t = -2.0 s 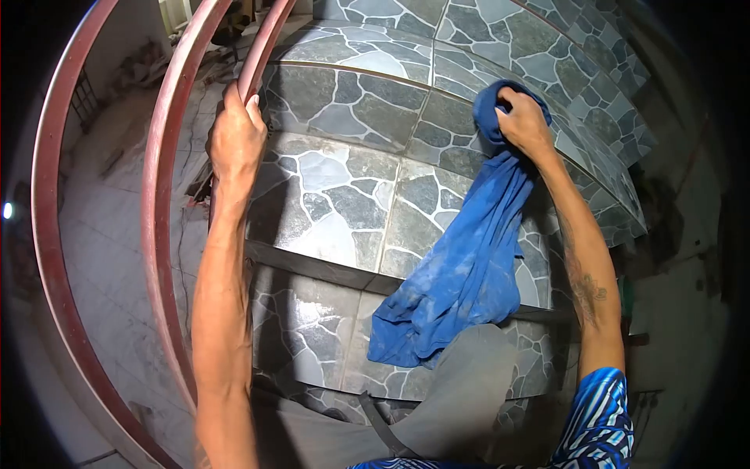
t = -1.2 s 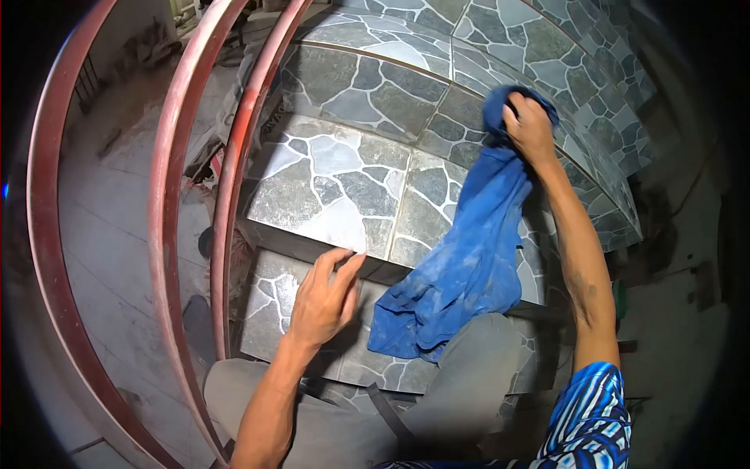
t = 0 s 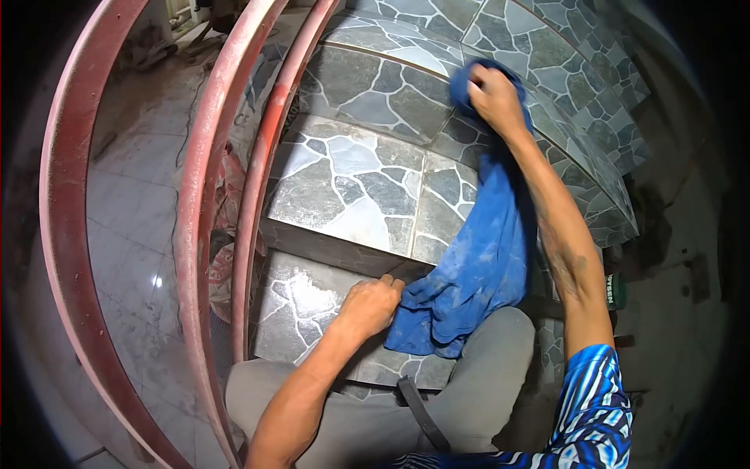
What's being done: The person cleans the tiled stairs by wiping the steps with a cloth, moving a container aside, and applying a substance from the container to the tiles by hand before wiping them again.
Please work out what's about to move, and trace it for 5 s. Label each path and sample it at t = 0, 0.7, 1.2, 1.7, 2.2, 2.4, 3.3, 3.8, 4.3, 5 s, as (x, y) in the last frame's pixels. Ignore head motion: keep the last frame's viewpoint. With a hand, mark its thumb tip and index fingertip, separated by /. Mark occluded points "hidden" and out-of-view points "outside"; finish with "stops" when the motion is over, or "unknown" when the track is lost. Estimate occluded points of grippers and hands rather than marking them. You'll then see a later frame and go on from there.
blue cloth: (480, 246) (445, 224) (440, 235) (431, 243) (413, 231) (439, 262) (465, 278) (415, 322) (393, 309) (413, 349)
left hand: (388, 301)/(392, 290) (388, 299)/(389, 291) (380, 294)/(380, 289) (349, 296)/(351, 288) (394, 290)/(386, 282) (383, 303)/(375, 300) (366, 322)/(366, 318) (381, 284)/(377, 214) (379, 253)/(356, 228) (330, 268)/(335, 222)
right hand: (469, 82)/(472, 79) (374, 53)/(381, 38) (391, 129)/(373, 115) (372, 153)/(365, 146) (324, 136)/(331, 147) (388, 154)/(389, 160) (500, 137)/(462, 136) (405, 222)/(393, 233) (415, 181)/(387, 192) (396, 279)/(396, 277)

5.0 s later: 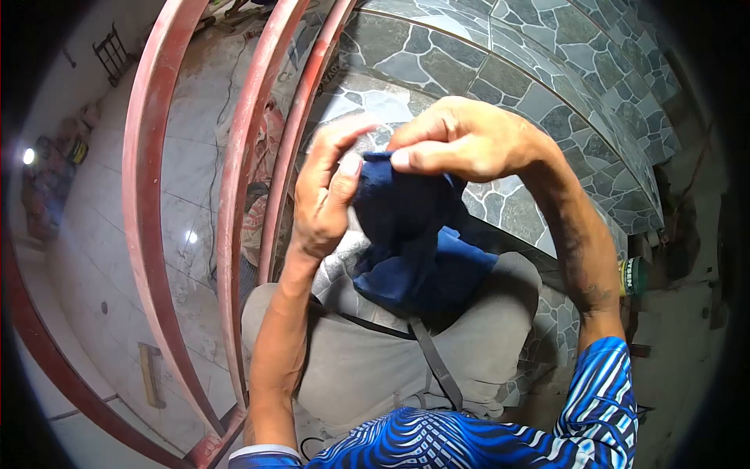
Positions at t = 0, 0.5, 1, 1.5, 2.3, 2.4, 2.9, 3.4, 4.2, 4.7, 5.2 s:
blue cloth: (416, 240) (439, 232) (428, 276) (502, 113) (403, 247) (403, 248) (407, 245) (416, 240) (347, 139) (378, 130) (375, 143)
left hand: (349, 155)/(357, 126) (427, 230)/(411, 206) (372, 272)/(377, 253) (222, 73)/(223, 12) (359, 285)/(367, 289) (346, 265)/(359, 259) (331, 228)/(369, 223) (363, 259)/(373, 251) (282, 204)/(288, 199) (460, 88)/(456, 88) (465, 107)/(462, 104)
right hand: (401, 166)/(405, 175) (439, 160)/(427, 158) (400, 244)/(393, 224) (574, 90)/(581, 76) (387, 306)/(388, 292) (380, 313)/(381, 299) (368, 313)/(384, 291) (376, 292)/(379, 277) (490, 236)/(500, 210) (558, 64)/(569, 64) (560, 67)/(569, 68)

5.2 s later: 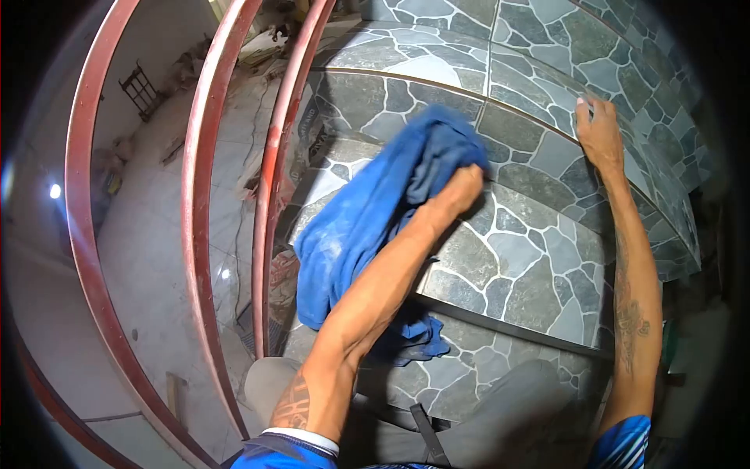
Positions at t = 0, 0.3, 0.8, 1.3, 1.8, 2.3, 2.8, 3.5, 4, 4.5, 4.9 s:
blue cloth: (366, 223) (350, 251) (331, 228) (340, 225) (339, 232) (332, 230) (339, 213) (342, 280) stops
green and yellow can: (668, 346) (668, 346) (668, 346) (668, 346) (668, 346) (668, 346) (668, 346) (637, 311) (523, 201) (513, 278) (479, 208)
left hand: (467, 170)/(464, 165) (372, 146)/(366, 153) (365, 116)/(376, 133) (402, 138)/(404, 143) (408, 141)/(407, 145) (371, 125)/(373, 131) (384, 138)/(385, 152) (366, 202)/(359, 194) (368, 202)/(363, 189) (362, 203)/(358, 186) (358, 203)/(355, 194)
right hand: (579, 100)/(591, 98) (579, 100)/(590, 99) (576, 101)/(589, 101) (575, 101)/(586, 102) (578, 104)/(588, 104) (576, 103)/(583, 99) (655, 264)/(667, 257) (637, 314)/(652, 306) (512, 174)/(535, 157) (494, 241)/(538, 230) (474, 174)/(515, 175)

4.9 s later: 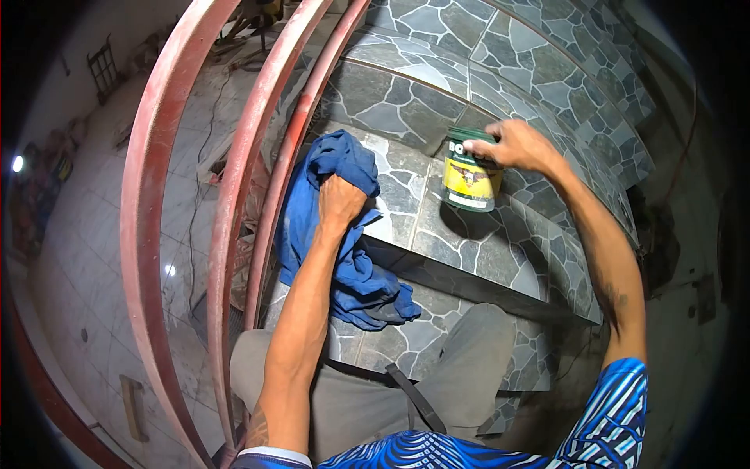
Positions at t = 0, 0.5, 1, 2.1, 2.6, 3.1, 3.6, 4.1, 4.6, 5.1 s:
blue cloth: (337, 238) (345, 234) (340, 210) (362, 212) (331, 204) (324, 202) (340, 195) (343, 211) (333, 213) (350, 197)
green and yellow can: (472, 171) (557, 234) (584, 251) (602, 242) stops
left hand: (364, 170)/(358, 164) (412, 232)/(406, 237) (418, 179)/(413, 181) (466, 172)/(461, 173) (394, 121)/(395, 129) (388, 141)/(381, 145) (411, 157)/(400, 160) (401, 129)/(388, 137) (391, 142)/(384, 149) (422, 134)/(418, 142)
right hand: (469, 149)/(491, 155) (562, 230)/(571, 235) (590, 240)/(602, 239) (540, 116)/(550, 120) stops

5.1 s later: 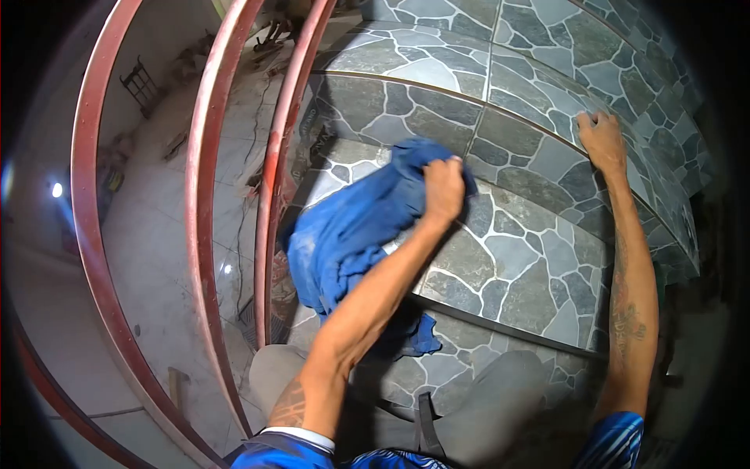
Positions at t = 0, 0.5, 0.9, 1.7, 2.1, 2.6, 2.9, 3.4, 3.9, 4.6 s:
blue cloth: (357, 229) (342, 229) (336, 234) (340, 245) (345, 247) (331, 241) (339, 239) (359, 242) (373, 264) (366, 251)
left hand: (437, 147)/(436, 156) (396, 128)/(400, 136) (356, 115)/(372, 128) (362, 127)/(368, 133) (352, 120)/(352, 135) (387, 154)/(371, 159) (382, 152)/(363, 156) (485, 204)/(466, 197) (462, 193)/(465, 185) (458, 186)/(439, 173)

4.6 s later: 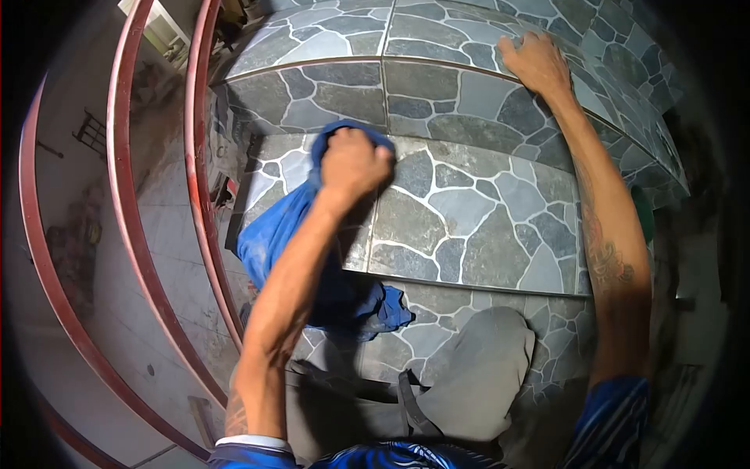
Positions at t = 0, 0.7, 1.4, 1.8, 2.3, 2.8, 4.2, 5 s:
blue cloth: (307, 240) (334, 246) (352, 249) (360, 257) (358, 250) (370, 243) (345, 252) (330, 267)
green and yellow can: (641, 215) (641, 215) (641, 215) (641, 215) (641, 215) (641, 215) (575, 19) outside
left hand: (385, 150)/(365, 143) (412, 170)/(394, 158) (448, 245)/(452, 221) (446, 259)/(446, 242) (438, 254)/(446, 231) (457, 234)/(451, 215) (453, 225)/(444, 221) (453, 219)/(439, 209)
right hand: (504, 42)/(525, 39) (508, 41)/(528, 38) (500, 46)/(516, 46) (507, 41)/(521, 49) (505, 43)/(521, 53) (519, 42)/(533, 42) (594, 8)/(597, 5) (281, 62)/(259, 53)

